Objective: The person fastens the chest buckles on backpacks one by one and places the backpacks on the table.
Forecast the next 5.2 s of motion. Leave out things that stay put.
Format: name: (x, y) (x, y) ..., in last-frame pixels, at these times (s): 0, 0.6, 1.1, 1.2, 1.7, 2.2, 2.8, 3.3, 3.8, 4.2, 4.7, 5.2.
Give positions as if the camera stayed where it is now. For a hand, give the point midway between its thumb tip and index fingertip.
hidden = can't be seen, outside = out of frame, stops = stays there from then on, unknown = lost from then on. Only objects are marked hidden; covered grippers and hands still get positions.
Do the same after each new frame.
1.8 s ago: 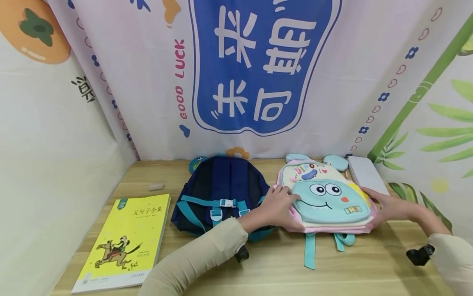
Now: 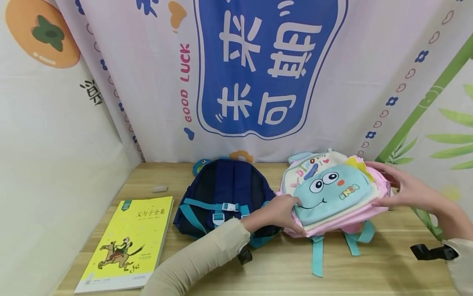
pink backpack with blue cartoon face: (333, 194) (338, 188) (340, 184) (339, 182) (331, 180) (322, 181) (311, 181) (306, 180) (298, 180) (295, 180) (291, 182) (295, 185)
left hand: (296, 219) (305, 218) (313, 217) (315, 217) (311, 217) (296, 188) (289, 147) (283, 146) (276, 147) (268, 148) (261, 150) (262, 156)
right hand: (361, 182) (361, 166) (352, 157) (349, 155) (328, 151) (311, 150) (293, 151) (284, 153) (288, 157) (294, 175) (299, 192) (305, 204)

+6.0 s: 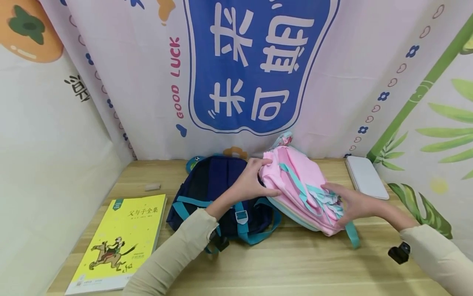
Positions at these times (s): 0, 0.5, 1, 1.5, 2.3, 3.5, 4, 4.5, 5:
pink backpack with blue cartoon face: (301, 190) (308, 192) (314, 193) (314, 193) (310, 194) (308, 192) stops
left hand: (269, 176) (275, 186) (278, 195) (279, 200) (277, 213) (280, 184) (314, 192) (321, 198) (323, 202)
right hand: (321, 205) (329, 206) (335, 207) (338, 203) (333, 205) (328, 202) stops

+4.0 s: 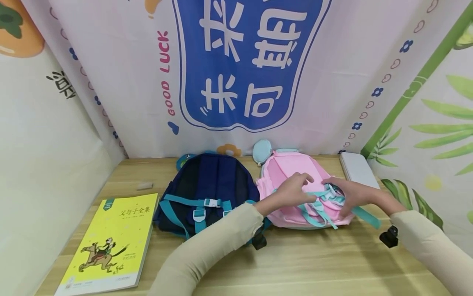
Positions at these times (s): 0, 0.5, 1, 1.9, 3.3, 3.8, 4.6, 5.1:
left hand: (308, 190) (314, 196) (317, 199) (312, 196) (299, 187) (296, 192) stops
right hand: (322, 200) (322, 200) (322, 200) (321, 200) (321, 200) (322, 200) (312, 190) (308, 194)

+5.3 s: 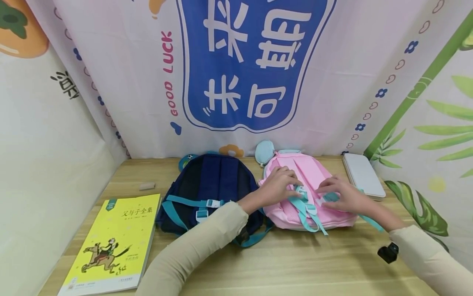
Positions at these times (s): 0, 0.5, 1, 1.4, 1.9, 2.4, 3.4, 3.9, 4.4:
right hand: (312, 199) (311, 201) (313, 200) (315, 194) (314, 185) (311, 183) (307, 184) stops

